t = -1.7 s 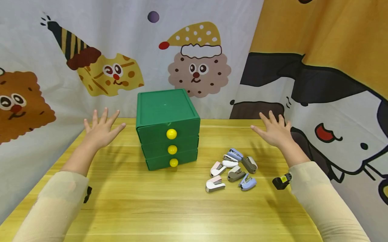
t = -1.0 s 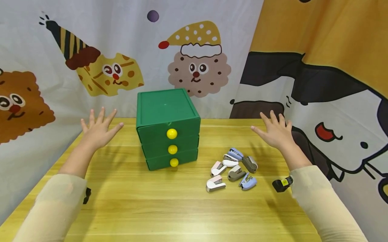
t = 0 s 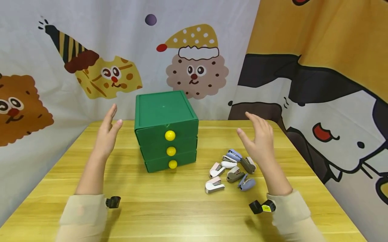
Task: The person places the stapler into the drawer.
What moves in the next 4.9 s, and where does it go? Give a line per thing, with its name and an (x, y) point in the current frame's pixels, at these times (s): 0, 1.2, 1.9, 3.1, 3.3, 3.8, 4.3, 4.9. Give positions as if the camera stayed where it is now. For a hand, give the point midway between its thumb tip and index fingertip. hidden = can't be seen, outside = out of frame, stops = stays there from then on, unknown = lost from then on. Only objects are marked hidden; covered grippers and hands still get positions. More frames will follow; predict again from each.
green drawer with yellow knob: (167, 133) (167, 133) (168, 132) (170, 146) (171, 149) stops
left hand: (117, 111) (134, 115) stops
right hand: (243, 121) (182, 138) (170, 136) (172, 152) (173, 156) (176, 159) (203, 153) (236, 141)

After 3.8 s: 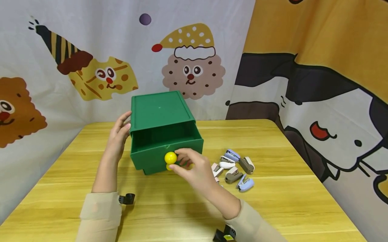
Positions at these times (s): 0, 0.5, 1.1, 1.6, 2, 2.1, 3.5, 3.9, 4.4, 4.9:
light blue mini stapler: (232, 155) (232, 155) (232, 155) (232, 155) (232, 155) (232, 155) (231, 143) (230, 137) (216, 127) (180, 124)
right hand: (173, 162) (200, 155) (233, 141) (236, 147) unknown

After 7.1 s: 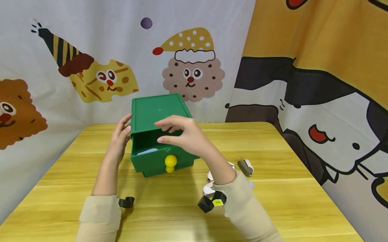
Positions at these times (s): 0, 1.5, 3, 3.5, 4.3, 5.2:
white mini stapler: (232, 165) (232, 165) (226, 164) (226, 164) (225, 159) (225, 147)
right hand: (158, 132) (221, 145) (223, 163) (223, 164) (222, 157) (221, 146)

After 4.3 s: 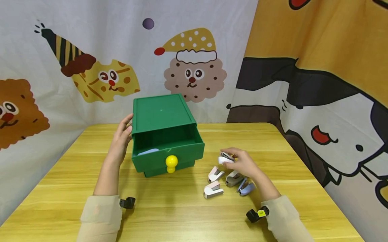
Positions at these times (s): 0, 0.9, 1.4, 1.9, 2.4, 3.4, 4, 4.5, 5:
white mini stapler: (226, 159) (226, 148) (216, 137) (192, 128) (174, 133) (165, 148) stops
right hand: (223, 158) (222, 146) (211, 136) (187, 127) (168, 131) (164, 139) (184, 131) (208, 137) (217, 149)

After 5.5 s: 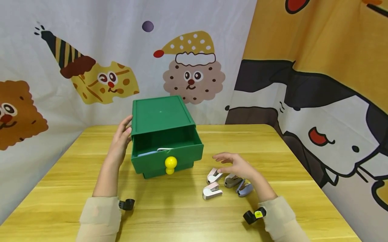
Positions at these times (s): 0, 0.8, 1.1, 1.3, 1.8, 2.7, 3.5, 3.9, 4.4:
pink and white mini stapler: (215, 175) (215, 175) (215, 176) (215, 175) (217, 167) (221, 154) (206, 134) (190, 131) (184, 136)
right hand: (216, 165) (214, 174) (215, 175) (216, 173) (218, 166) (223, 153) (209, 132) (193, 130) (185, 134)

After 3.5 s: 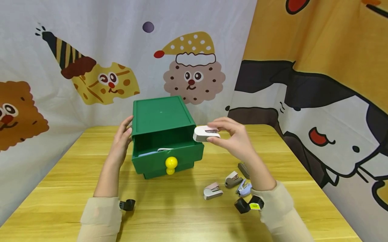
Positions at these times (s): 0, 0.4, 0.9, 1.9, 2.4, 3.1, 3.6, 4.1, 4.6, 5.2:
green drawer with yellow knob: (169, 158) (169, 158) (169, 158) (169, 158) (169, 158) (169, 158) (169, 159) (168, 155) (166, 143) (165, 138)
pink and white mini stapler: (206, 134) (191, 132) (184, 136) (189, 135) (190, 135) (189, 133) (189, 133) (189, 133) (189, 133) hidden
right hand: (209, 133) (193, 131) (186, 134) (188, 132) (186, 140) (177, 162) (172, 166) (170, 161) (167, 147) (167, 141)

